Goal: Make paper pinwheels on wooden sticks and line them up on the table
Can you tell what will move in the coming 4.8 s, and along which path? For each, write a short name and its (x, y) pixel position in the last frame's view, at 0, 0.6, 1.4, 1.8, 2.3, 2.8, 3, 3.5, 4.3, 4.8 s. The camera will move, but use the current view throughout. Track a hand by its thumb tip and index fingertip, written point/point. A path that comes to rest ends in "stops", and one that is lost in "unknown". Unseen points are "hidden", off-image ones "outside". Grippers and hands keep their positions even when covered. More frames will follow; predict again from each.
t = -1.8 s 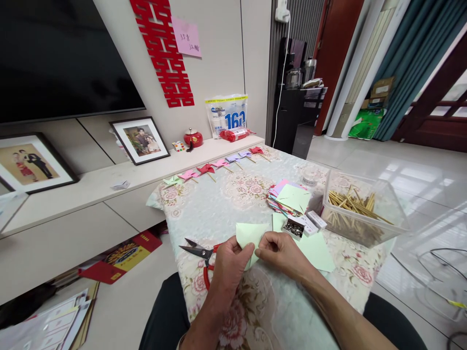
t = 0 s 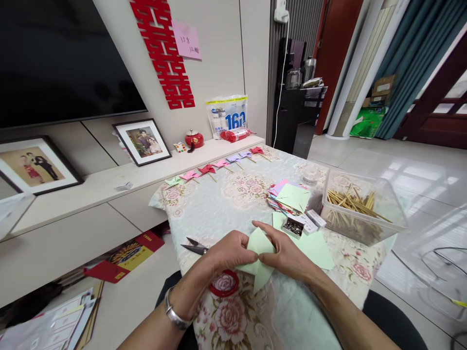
light green paper pinwheel: (260, 255) (263, 239) (249, 241) (245, 242) (243, 242) (246, 242) (247, 242) (248, 243) (249, 246) (249, 248)
left hand: (255, 260)/(256, 262) (262, 243)/(261, 231) (250, 239)/(249, 235) (248, 237)/(246, 238) (250, 240)/(247, 242) (254, 244)/(253, 240) (254, 245)/(254, 240) (254, 245)/(253, 243) (254, 249)/(253, 247) (250, 249)/(250, 249)
right hand: (264, 259)/(252, 223) (264, 239)/(265, 211) (267, 232)/(264, 227) (259, 245)/(251, 245) (254, 254)/(249, 257) (254, 253)/(260, 255) (255, 253)/(262, 255) (257, 254)/(262, 256) (257, 255)/(262, 257) (263, 235)/(268, 241)

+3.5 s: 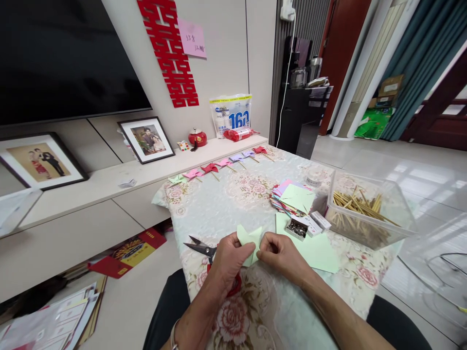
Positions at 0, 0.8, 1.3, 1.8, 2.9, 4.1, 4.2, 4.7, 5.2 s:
light green paper pinwheel: (251, 243) (253, 246) (252, 248) (258, 257) (262, 255) (249, 246) stops
left hand: (258, 246)/(256, 243) (257, 249)/(256, 247) (253, 249)/(253, 250) (252, 262)/(252, 262) (262, 253)/(258, 253) (250, 243)/(250, 237) (250, 244)/(251, 238) (248, 244)/(247, 243) (252, 247)/(252, 245)
right hand: (260, 254)/(266, 256) (260, 255)/(265, 258) (267, 235)/(271, 241) (262, 258)/(254, 224) (265, 259)/(256, 221) (266, 245)/(259, 237) (263, 247)/(255, 242) (259, 251)/(252, 255) (257, 253)/(262, 260)

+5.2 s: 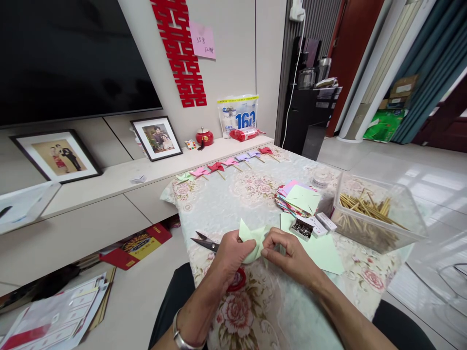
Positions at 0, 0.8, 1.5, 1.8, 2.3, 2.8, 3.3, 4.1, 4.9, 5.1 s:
light green paper pinwheel: (252, 241) (255, 242) (257, 245) (257, 245) (258, 249) (259, 250) (257, 247) (268, 222) stops
left hand: (257, 244)/(257, 243) (261, 245)/(261, 244) (261, 246)/(262, 244) (262, 247)/(262, 244) (267, 250)/(263, 249) (267, 252)/(265, 250) (261, 249)/(260, 248) (268, 224)/(264, 226) (269, 225)/(268, 222) (269, 225)/(268, 223)
right hand: (262, 249)/(267, 257) (266, 248)/(269, 253) (265, 247)/(269, 253) (265, 248)/(269, 254) (267, 251)/(271, 256) (266, 253)/(271, 257) (264, 252)/(268, 257) (305, 222)/(298, 225) stops

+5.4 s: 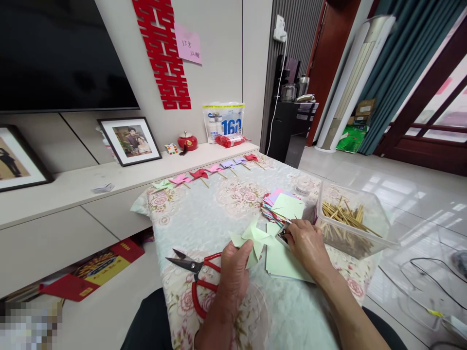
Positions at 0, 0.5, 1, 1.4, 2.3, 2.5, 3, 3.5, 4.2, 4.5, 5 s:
small metal thumbtack: hidden hidden hidden (291, 229) (268, 244) (269, 242) (262, 246) (256, 247) (258, 245) stops
right hand: (290, 233)/(288, 234) (290, 233)/(287, 236) (291, 230)/(288, 237) (294, 226)/(293, 232) (270, 241)/(274, 248) (271, 239)/(272, 245) (263, 245)/(264, 251) (261, 244)/(258, 251) (260, 243)/(260, 247) stops

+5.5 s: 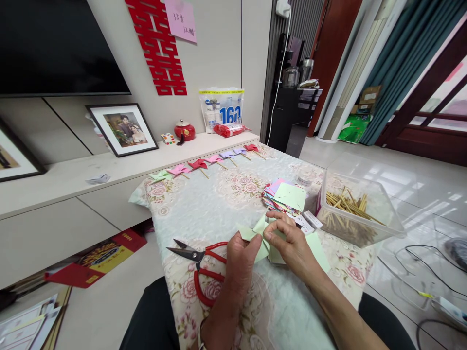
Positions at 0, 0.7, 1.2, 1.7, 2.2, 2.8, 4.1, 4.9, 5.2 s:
right hand: (265, 231)/(266, 239) (264, 232)/(265, 239) (264, 233)/(266, 224) (263, 232)/(269, 206) (263, 232)/(266, 210) (264, 232)/(262, 218) (267, 230)/(265, 214) (339, 181)/(333, 181) (329, 198)/(327, 201)

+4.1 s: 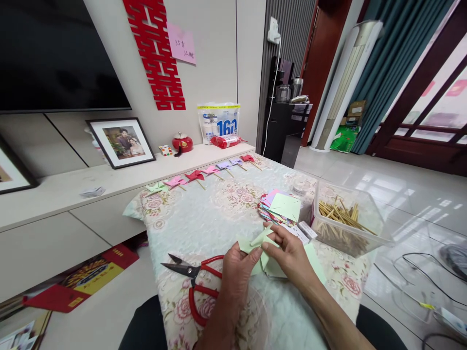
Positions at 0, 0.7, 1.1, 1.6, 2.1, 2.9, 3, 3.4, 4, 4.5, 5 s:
light green paper pinwheel: (260, 245) (260, 243) (262, 243) (262, 244) (263, 244) (268, 254) (263, 247) (261, 247) (285, 246) (264, 280) (266, 295)
thin wooden stick: hidden hidden hidden hidden hidden (260, 234) (252, 232) (251, 231) (250, 252) (251, 233) (250, 252)
left hand: (264, 246)/(262, 234) (260, 243)/(258, 237) (262, 243)/(258, 239) (262, 244)/(259, 240) (264, 245)/(261, 239) (267, 253)/(264, 252) (263, 249)/(259, 247) (262, 247)/(258, 246) (228, 235)/(246, 233) (239, 246)/(262, 251) (245, 233)/(247, 227)
right hand: (262, 242)/(260, 225) (329, 191)/(324, 192) (323, 208)/(321, 211) (304, 203)/(311, 206) (322, 190)/(325, 191) (263, 231)/(264, 237) (273, 223)/(266, 232) (259, 250)/(261, 248) (282, 252)/(281, 249) (263, 279)/(263, 277) (264, 300)/(263, 293)

